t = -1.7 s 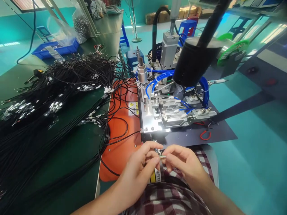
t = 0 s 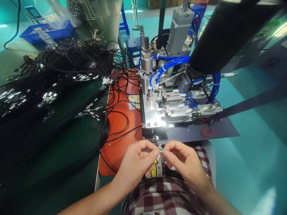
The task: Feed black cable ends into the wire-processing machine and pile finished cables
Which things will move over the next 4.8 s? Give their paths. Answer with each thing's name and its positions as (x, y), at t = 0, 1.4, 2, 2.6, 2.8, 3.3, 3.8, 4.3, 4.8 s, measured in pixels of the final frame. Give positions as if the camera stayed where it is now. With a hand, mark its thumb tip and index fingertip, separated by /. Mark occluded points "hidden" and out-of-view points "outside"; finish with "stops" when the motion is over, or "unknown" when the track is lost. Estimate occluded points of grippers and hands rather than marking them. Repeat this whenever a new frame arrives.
left hand: (163, 149)/(159, 157) (165, 162)/(162, 167) (160, 149)/(157, 155) (160, 148)/(157, 156) (161, 149)/(156, 155) (160, 148)/(156, 156) (159, 148)/(156, 155) (159, 148)/(156, 155) (157, 146)/(154, 152)
right hand: (163, 152)/(165, 157) (165, 159)/(168, 162) (161, 150)/(162, 155) (159, 150)/(160, 152) (158, 150)/(161, 152) (158, 150)/(161, 154) (158, 151)/(160, 153) (158, 151)/(161, 154) (165, 148)/(167, 152)

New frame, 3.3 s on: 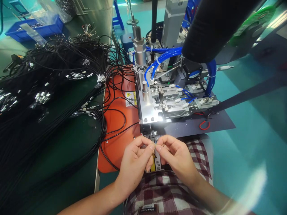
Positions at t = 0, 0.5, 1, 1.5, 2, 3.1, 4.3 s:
right hand: (155, 145)/(158, 149) (155, 146)/(157, 148) (155, 146)/(158, 148) (162, 142)/(164, 146) (156, 145)/(158, 147) (158, 144)/(160, 149) (157, 144)/(160, 150)

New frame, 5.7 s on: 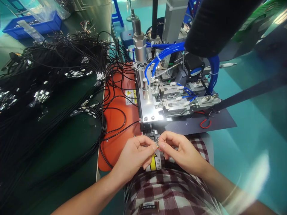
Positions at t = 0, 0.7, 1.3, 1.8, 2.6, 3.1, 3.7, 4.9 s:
black cable with stripped wire ends: (105, 160) (105, 152) stops
left hand: (159, 145)/(156, 152) (150, 138)/(155, 134) (148, 137)/(153, 132) (148, 137)/(153, 132) (148, 136)/(153, 132) (148, 137)/(153, 132) stops
right hand: (159, 143)/(161, 149) (159, 129)/(162, 134) (157, 128)/(160, 134) (157, 128)/(160, 133) (158, 128)/(160, 133) (157, 128)/(161, 136) (159, 130)/(160, 135) (157, 128)/(159, 134)

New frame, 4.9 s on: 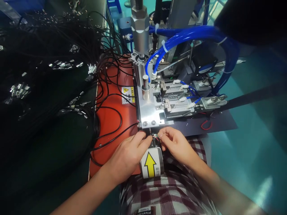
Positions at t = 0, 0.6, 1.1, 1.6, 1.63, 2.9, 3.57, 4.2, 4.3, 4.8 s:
black cable with stripped wire ends: (95, 162) (95, 163) (95, 163) (95, 163) (95, 163) (95, 162) (97, 164) (96, 170) (96, 170) (93, 162)
left hand: (146, 145)/(151, 139) (146, 144)/(152, 139) (145, 145)/(151, 138) (145, 145)/(151, 139) (145, 145)/(151, 138) (146, 144)/(152, 138) (142, 147)/(153, 138) (128, 169)/(127, 148) (128, 168)/(125, 149) (122, 163)/(125, 144)
right hand: (157, 133)/(159, 139) (158, 132)/(159, 139) (158, 133)/(160, 141) (161, 138)/(160, 142) (162, 138)/(160, 142) (159, 129)/(159, 139) (157, 131)/(159, 140) (157, 134)/(159, 142) stops

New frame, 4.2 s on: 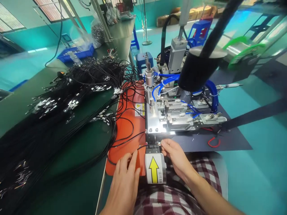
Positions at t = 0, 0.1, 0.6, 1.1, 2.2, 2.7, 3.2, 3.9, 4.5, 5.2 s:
black cable with stripped wire ends: (113, 163) (113, 163) (112, 156) (112, 156) (112, 150) (110, 158) (121, 139) (120, 126) (125, 126) (125, 126)
black cable with stripped wire ends: hidden hidden hidden hidden hidden hidden hidden hidden (88, 160) (123, 152)
left hand: (137, 168)/(137, 149) (136, 167)/(135, 151) (132, 161)/(136, 147) (133, 162)/(136, 147) (136, 146)/(138, 133) (124, 166)/(135, 153) (116, 144)/(120, 142) (113, 117)/(119, 114) (79, 163)/(86, 159) (100, 151)/(100, 156)
right hand: (161, 140)/(163, 148) (160, 140)/(162, 149) (161, 140)/(163, 147) (177, 142)/(173, 149) (181, 155)/(177, 159) (185, 159)/(182, 163) (138, 192)/(137, 200) (143, 180)/(138, 182) (145, 182)/(142, 188) (169, 161)/(162, 161)

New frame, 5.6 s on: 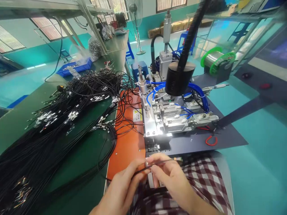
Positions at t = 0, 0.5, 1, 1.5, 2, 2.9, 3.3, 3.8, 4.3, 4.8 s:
black cable with stripped wire ends: (106, 178) (108, 183) (106, 182) (104, 182) stops
left hand: (139, 177)/(147, 164) (159, 169)/(161, 160) (158, 159)/(161, 150) (157, 160)/(160, 155) (155, 158)/(159, 155) (155, 156)/(155, 165) (155, 156)/(155, 166) (156, 157)/(155, 167) (156, 158)/(155, 168) (159, 160)/(158, 167)
right hand: (153, 161)/(151, 160) (162, 163)/(161, 164) (167, 154)/(165, 159) (161, 157)/(163, 163) (157, 160)/(159, 166) (158, 159)/(160, 163) (157, 160)/(159, 163) (158, 161)/(159, 163) (159, 160)/(160, 166) (158, 157)/(161, 164)

